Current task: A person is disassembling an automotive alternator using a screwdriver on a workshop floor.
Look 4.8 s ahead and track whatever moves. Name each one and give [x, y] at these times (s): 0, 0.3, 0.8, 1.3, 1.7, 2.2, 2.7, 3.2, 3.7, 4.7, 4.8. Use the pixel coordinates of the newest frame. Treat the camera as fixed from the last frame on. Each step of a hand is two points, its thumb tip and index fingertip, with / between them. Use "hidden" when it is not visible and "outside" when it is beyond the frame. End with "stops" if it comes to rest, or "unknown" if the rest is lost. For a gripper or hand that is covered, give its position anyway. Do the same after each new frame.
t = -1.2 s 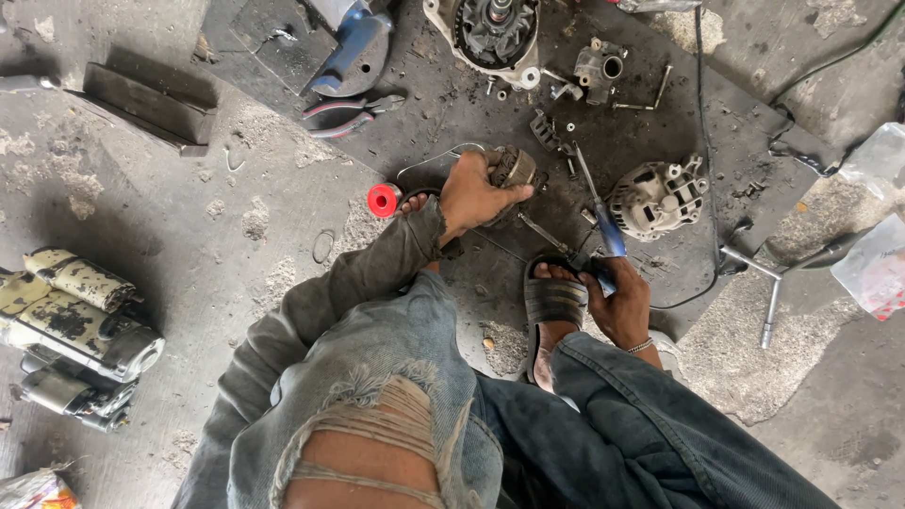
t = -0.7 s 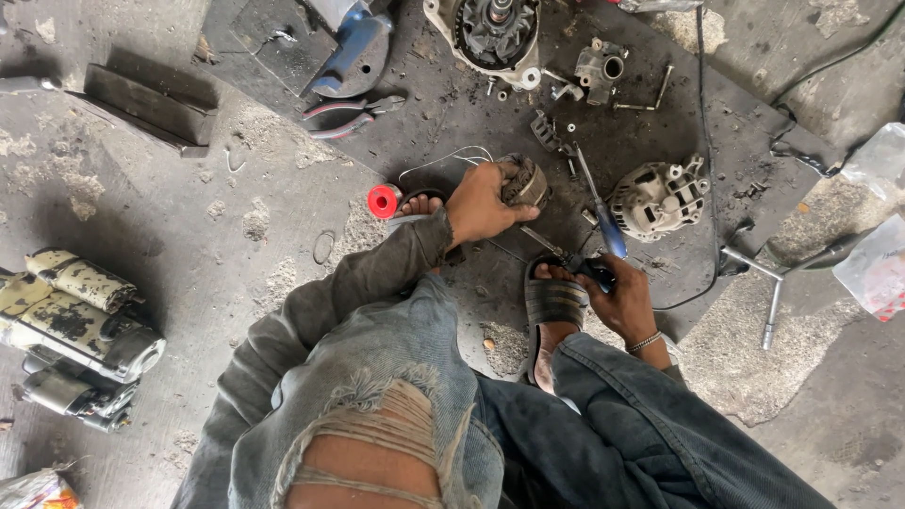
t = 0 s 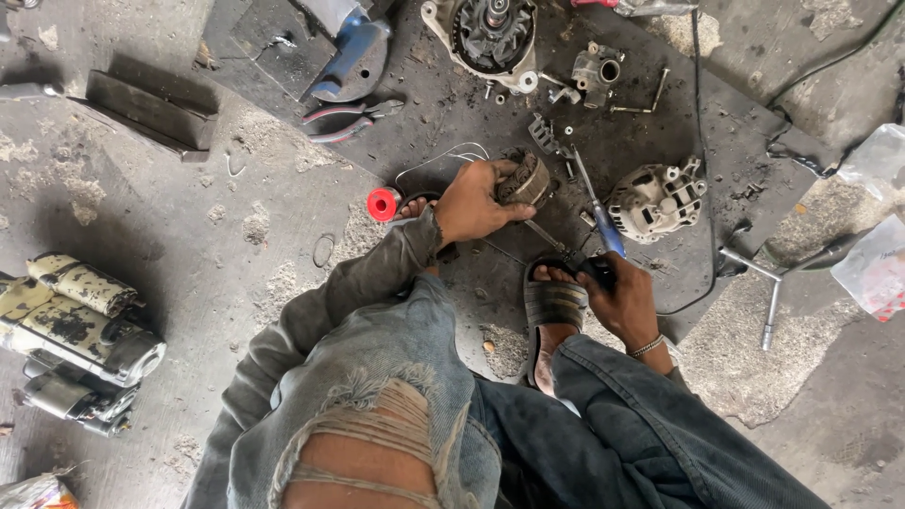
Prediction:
round alternator stator with rectifier: [523, 180] [524, 179] [522, 178] [519, 172] [521, 184] [515, 169] [497, 160] [516, 176] [515, 169] [497, 189] [487, 187]
black-handled corded soldering iron: [583, 263] [583, 261] [584, 257] [584, 252] [584, 248] [574, 257] [575, 252] [588, 234] [589, 240] [625, 277] [626, 273]
left hand: [536, 209]/[529, 177] [537, 207]/[528, 172] [531, 203]/[518, 165] [528, 201]/[510, 161] [523, 213]/[525, 179] [522, 198]/[518, 169] [518, 175]/[505, 152] [521, 196]/[519, 174] [521, 185]/[518, 166] [497, 217]/[488, 194] [495, 222]/[486, 199]
right hand: [577, 277]/[590, 263] [579, 276]/[592, 263] [582, 271]/[595, 260] [583, 266]/[594, 254] [584, 262]/[590, 249] [563, 270]/[577, 258] [565, 264]/[578, 252] [595, 250]/[596, 235] [589, 260]/[598, 244] [621, 290]/[631, 282] [624, 293]/[635, 288]

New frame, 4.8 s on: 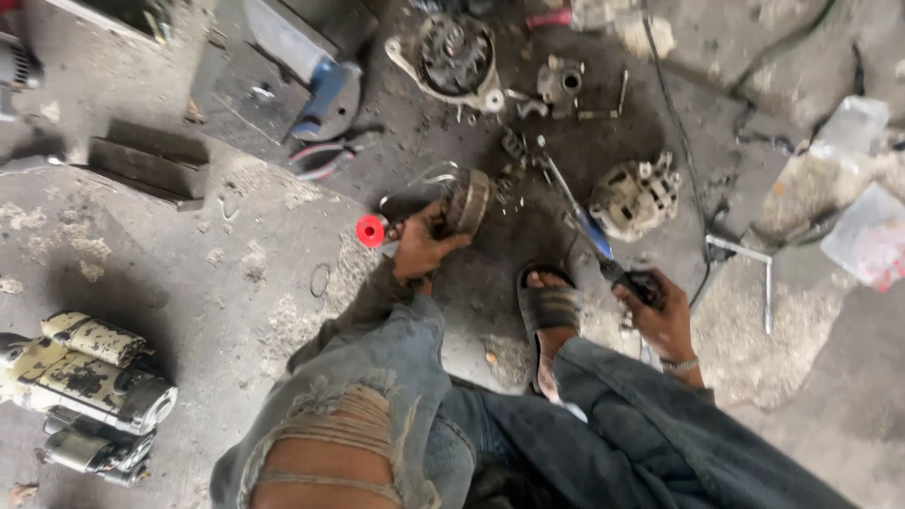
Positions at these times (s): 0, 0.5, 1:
round alternator stator with rectifier: [468, 205] [469, 219] [469, 231]
left hand: [479, 237]/[468, 217] [466, 230]/[461, 207] [464, 225]/[468, 214]
right hand: [613, 293]/[624, 286] [611, 284]/[625, 274] [622, 281]/[641, 274]

